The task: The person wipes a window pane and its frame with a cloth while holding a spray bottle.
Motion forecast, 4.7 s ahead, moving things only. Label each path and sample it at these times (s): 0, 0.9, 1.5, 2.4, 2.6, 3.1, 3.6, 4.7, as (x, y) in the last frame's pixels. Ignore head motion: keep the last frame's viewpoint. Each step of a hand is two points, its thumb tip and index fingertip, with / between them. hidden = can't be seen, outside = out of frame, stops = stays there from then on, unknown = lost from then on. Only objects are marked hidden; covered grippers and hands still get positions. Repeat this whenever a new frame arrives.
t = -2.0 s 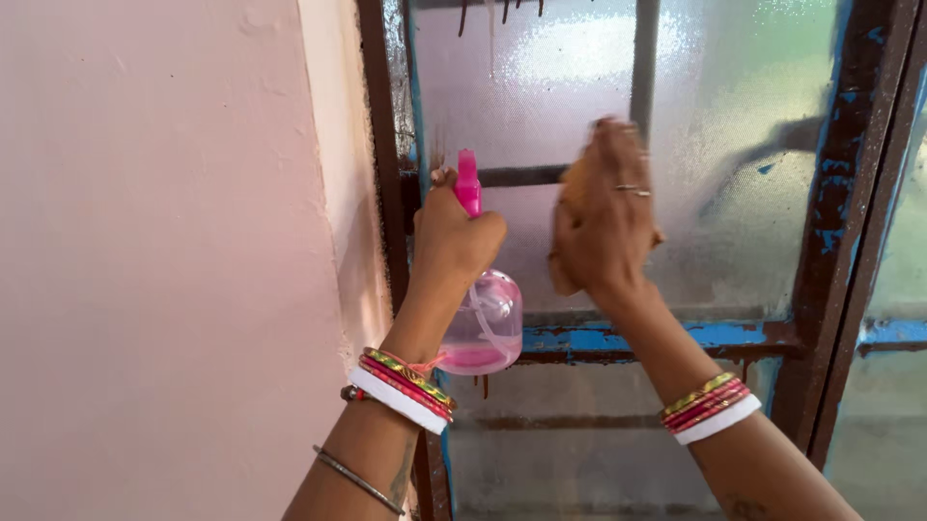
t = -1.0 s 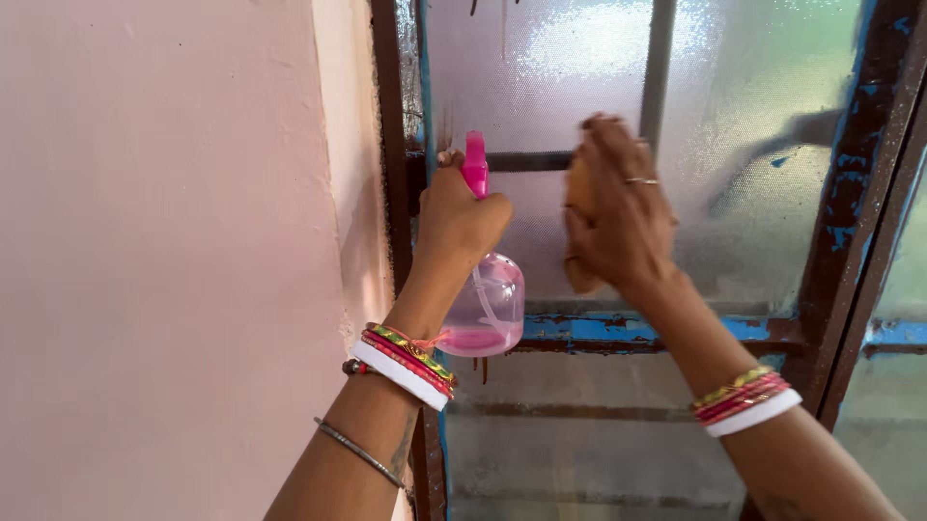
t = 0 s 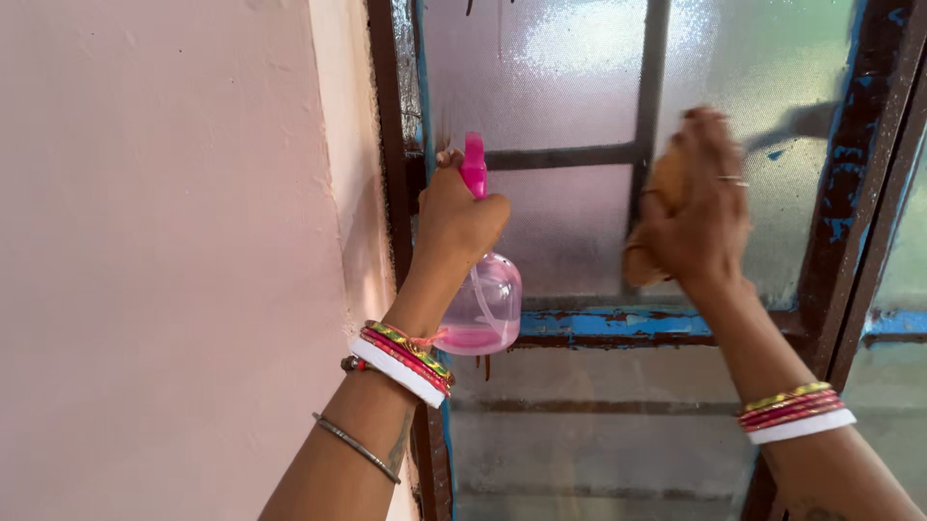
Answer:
pink spray bottle: (482, 279) (480, 280) (478, 280) (576, 282) (595, 285) (588, 285) stops
tan cleaning cloth: (666, 203) (697, 188) (600, 212) (708, 194) (771, 186) (754, 264) (757, 221) (760, 220)
left hand: (490, 201)/(478, 188) (487, 207)/(479, 192) (485, 204)/(477, 191) (593, 196)/(568, 151) (609, 210)/(584, 175) (607, 207)/(581, 167) (605, 205)/(568, 154) (606, 209)/(577, 163)
right hand: (655, 192)/(691, 116) (687, 185)/(704, 119) (587, 211)/(593, 143) (693, 193)/(743, 106) (752, 193)/(794, 115) (738, 262)/(796, 192) (743, 212)/(814, 143) (746, 216)/(803, 140)

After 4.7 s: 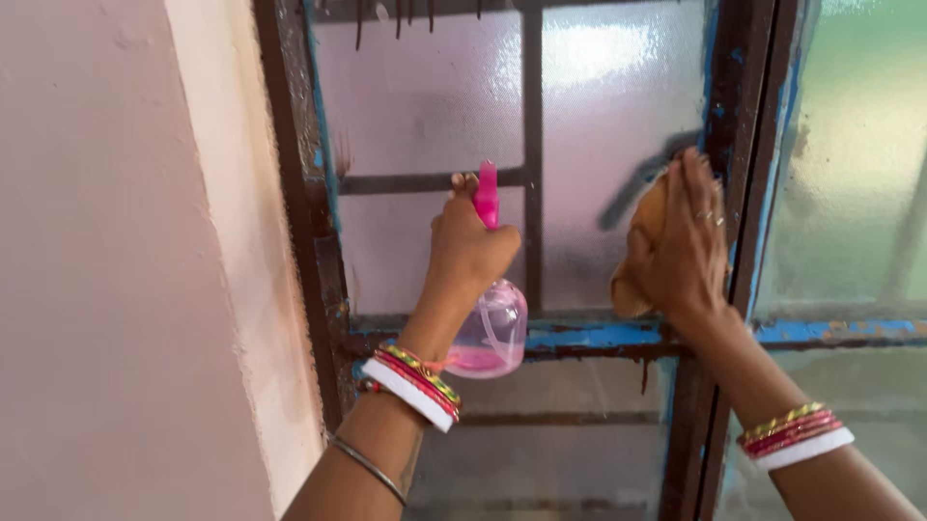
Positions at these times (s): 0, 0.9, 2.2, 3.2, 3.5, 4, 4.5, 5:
pink spray bottle: (490, 304) (490, 304) (486, 301) (406, 308) (387, 311) (393, 301) (381, 309) (379, 308)
tan cleaning cloth: (650, 234) (650, 217) (645, 220) (540, 275) (543, 277) (493, 246) (577, 237) (568, 227)
left hand: (500, 227)/(479, 183) (502, 226)/(474, 171) (494, 226)/(483, 182) (410, 239)/(396, 185) (388, 248)/(371, 181) (394, 236)/(378, 178) (392, 245)/(386, 236) (389, 242)/(386, 206)
right hand: (639, 231)/(681, 160) (642, 206)/(685, 141) (628, 217)/(662, 144) (532, 275)/(540, 206) (538, 267)/(553, 204) (487, 243)/(499, 174) (577, 224)/(607, 162) (567, 219)/(567, 156)

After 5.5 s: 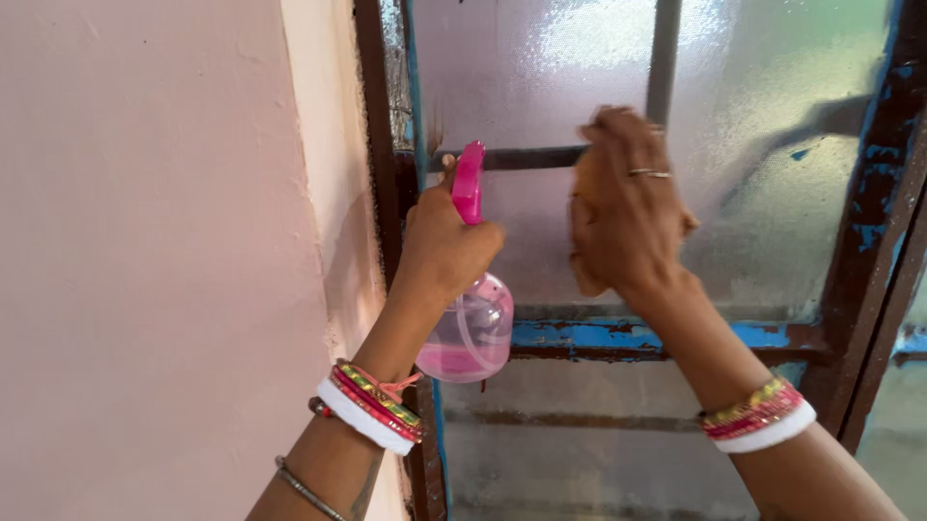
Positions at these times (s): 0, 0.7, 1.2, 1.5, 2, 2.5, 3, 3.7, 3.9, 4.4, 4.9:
pink spray bottle: (471, 301) (470, 302) (469, 300) (469, 300) (469, 302) (463, 299) (449, 335) (455, 353) (454, 364) (426, 394) (421, 393)
tan cleaning cloth: (598, 207) (681, 207) (684, 202) (700, 202) (650, 212) (600, 198) (574, 256) (539, 242) (543, 250) (508, 268) (467, 206)
left hand: (486, 229)/(479, 199) (490, 231)/(477, 208) (483, 232)/(476, 212) (486, 230)/(478, 205) (485, 232)/(478, 209) (488, 230)/(478, 196) (468, 259)/(454, 259) (467, 265)/(458, 226) (467, 273)/(458, 242) (441, 304)/(422, 252) (438, 303)/(414, 228)
right hand: (597, 188)/(595, 129) (684, 180)/(701, 113) (695, 189)/(695, 121) (696, 191)/(715, 123) (648, 202)/(658, 133) (587, 184)/(593, 111) (528, 258)/(506, 200) (477, 238)/(449, 195) (484, 250)/(438, 211) (472, 270)/(438, 226) (431, 214)/(401, 149)

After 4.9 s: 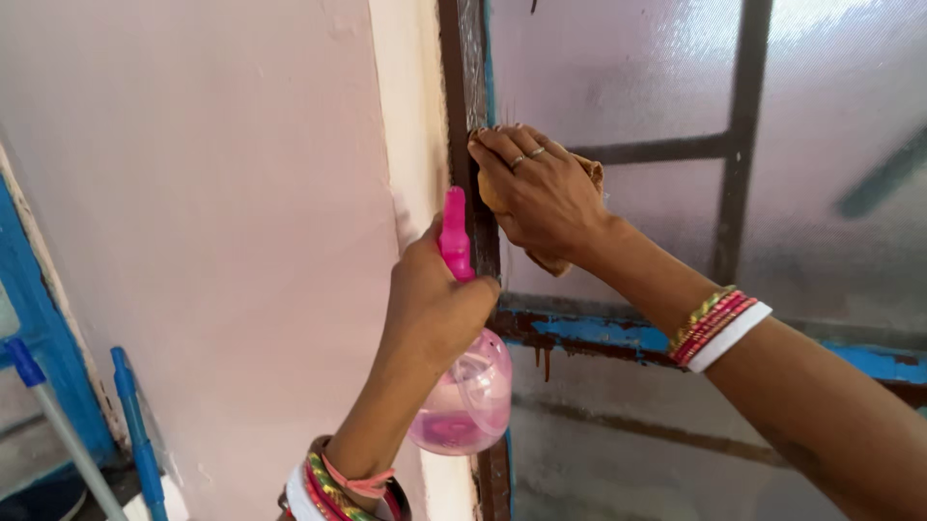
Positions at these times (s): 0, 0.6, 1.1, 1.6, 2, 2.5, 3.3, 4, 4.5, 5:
pink spray bottle: (463, 359) (459, 363) (455, 374) (460, 376) (452, 383) (452, 393) (483, 387) (457, 400) (459, 411) (460, 418)
tan cleaning cloth: (536, 200) (553, 191) (542, 292) (545, 286) (541, 219) (549, 294) (582, 215) (538, 271) (541, 214) (553, 313)
left hand: (483, 282)/(473, 217) (480, 286)/(468, 234) (471, 299)/(463, 265) (474, 302)/(468, 263) (471, 305)/(462, 263) (466, 318)/(465, 276) (497, 316)/(495, 286) (469, 323)/(458, 282) (477, 331)/(467, 284) (469, 337)/(423, 254)
right hand: (502, 207)/(476, 147) (530, 192)/(495, 141) (510, 298)/(466, 248) (500, 283)/(462, 224) (520, 229)/(477, 177) (515, 296)/(468, 252) (556, 213)/(536, 145) (510, 273)/(478, 212) (511, 220)/(484, 160) (537, 322)/(471, 282)

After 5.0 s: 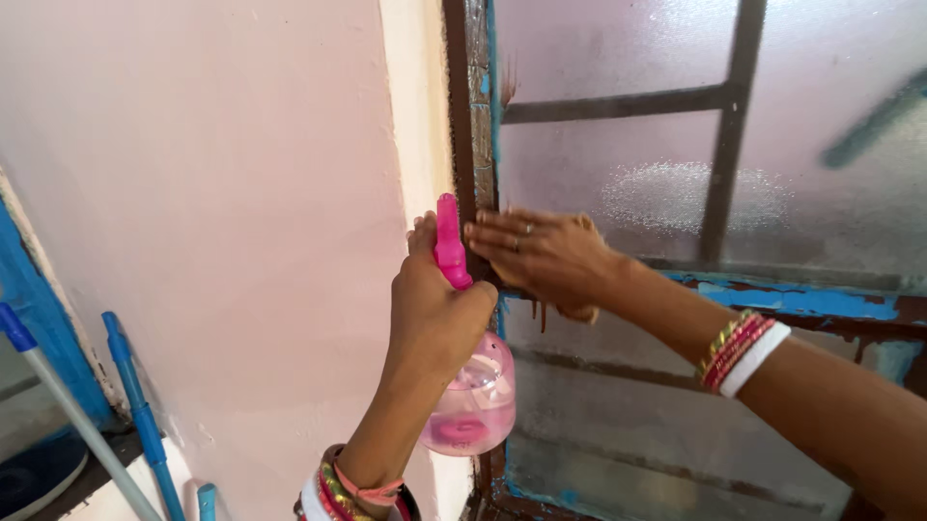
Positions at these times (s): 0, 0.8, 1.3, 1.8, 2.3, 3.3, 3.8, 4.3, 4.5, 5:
pink spray bottle: (469, 360) (469, 370) (472, 381) (490, 361) (515, 325) (538, 311) (568, 257) (588, 160) (576, 131) (576, 130)
tan cleaning cloth: (553, 266) (566, 283) (565, 276) (648, 210) (645, 212) (753, 211) (706, 165) (774, 84) (770, 81) (752, 89)
left hand: (478, 285)/(430, 207) (481, 301)/(446, 222) (488, 304)/(452, 217) (500, 290)/(478, 207) (532, 256)/(527, 189) (562, 244)/(564, 178) (601, 191)/(593, 171) (620, 83)/(611, 73) (607, 52)/(601, 42) (605, 62)/(595, 55)
right hand: (537, 276)/(474, 238) (527, 301)/(488, 268) (527, 288)/(487, 248) (631, 222)/(640, 141) (628, 206)/(663, 121) (735, 217)/(787, 120) (704, 144)/(752, 47) (758, 68)/outside (756, 71)/outside (744, 69)/outside

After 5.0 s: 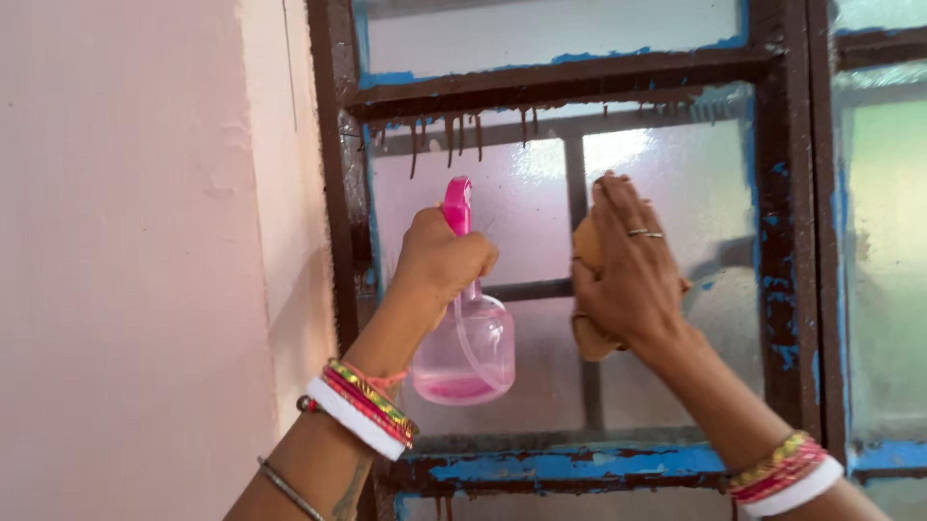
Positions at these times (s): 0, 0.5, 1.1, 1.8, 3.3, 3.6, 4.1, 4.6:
pink spray bottle: (465, 317) (462, 316) (463, 316) (465, 315) (463, 320) (464, 320) (404, 338) (390, 358)
tan cleaning cloth: (597, 275) (606, 246) (540, 243) (588, 253) (699, 241) (680, 241) (540, 234) (524, 328)
left hand: (483, 260)/(474, 254) (480, 262)/(472, 260) (482, 255)/(474, 260) (483, 258)/(471, 252) (480, 264)/(466, 242) (481, 265)/(464, 245) (428, 274)/(411, 276) (419, 304)/(403, 297)
right hand: (587, 259)/(603, 184) (593, 229)/(606, 164) (526, 225)/(545, 150) (581, 233)/(610, 164) (694, 224)/(728, 158) (673, 220)/(714, 149) (521, 230)/(520, 155) (506, 336)/(450, 276)

